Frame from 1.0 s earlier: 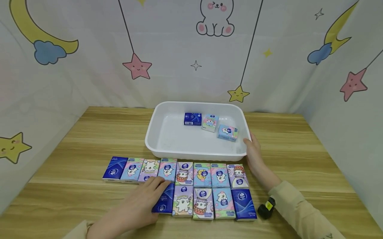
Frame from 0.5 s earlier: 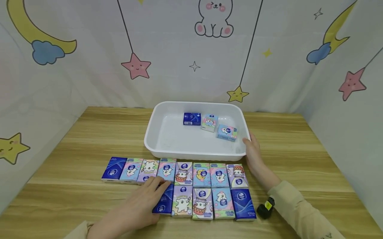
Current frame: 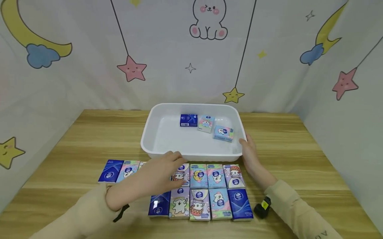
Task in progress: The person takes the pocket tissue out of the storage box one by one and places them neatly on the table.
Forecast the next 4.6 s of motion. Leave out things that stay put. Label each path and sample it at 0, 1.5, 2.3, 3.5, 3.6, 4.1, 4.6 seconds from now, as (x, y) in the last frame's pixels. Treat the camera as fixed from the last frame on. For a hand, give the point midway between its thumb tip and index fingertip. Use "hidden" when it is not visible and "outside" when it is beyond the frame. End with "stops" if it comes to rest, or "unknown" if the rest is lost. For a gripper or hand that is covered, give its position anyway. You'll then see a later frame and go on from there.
light blue cartoon tissue pack: (224, 133) (227, 136) (221, 135) (146, 167) (144, 173) (135, 192) (138, 197)
left hand: (184, 170) (222, 135) (215, 133) (149, 180) (144, 183) (137, 200) (138, 204)

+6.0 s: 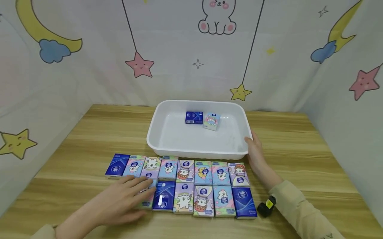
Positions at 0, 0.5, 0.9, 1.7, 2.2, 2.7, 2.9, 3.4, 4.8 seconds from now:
dark blue tissue pack: (194, 118) (194, 118) (194, 118) (199, 121) (197, 120) (196, 119) (197, 114) (193, 116) (122, 188)
left hand: (151, 198) (168, 142) (179, 124) (197, 117) (196, 120) (194, 118) (195, 115) (188, 116) (123, 185)

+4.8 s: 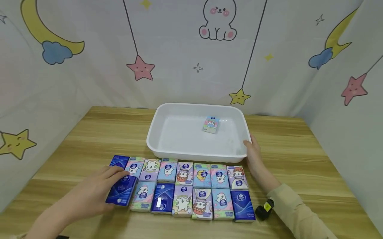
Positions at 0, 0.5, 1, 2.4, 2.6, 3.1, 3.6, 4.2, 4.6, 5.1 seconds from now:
left hand: (123, 187) (123, 190) (123, 190) (132, 186) (143, 173) (172, 147) (195, 127) (207, 121) (209, 122) (207, 126)

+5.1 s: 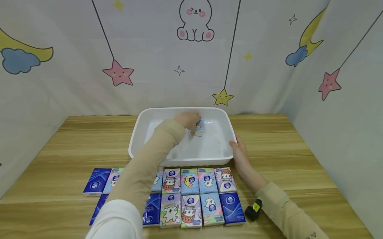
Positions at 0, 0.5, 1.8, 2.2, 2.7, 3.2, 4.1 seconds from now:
pastel rainbow cartoon tissue pack: (198, 127) (198, 129) (191, 143) (169, 152) (134, 169) (92, 190) (82, 207)
left hand: (193, 129) (195, 128) (188, 142) (168, 152) (134, 168) (95, 188) (83, 206)

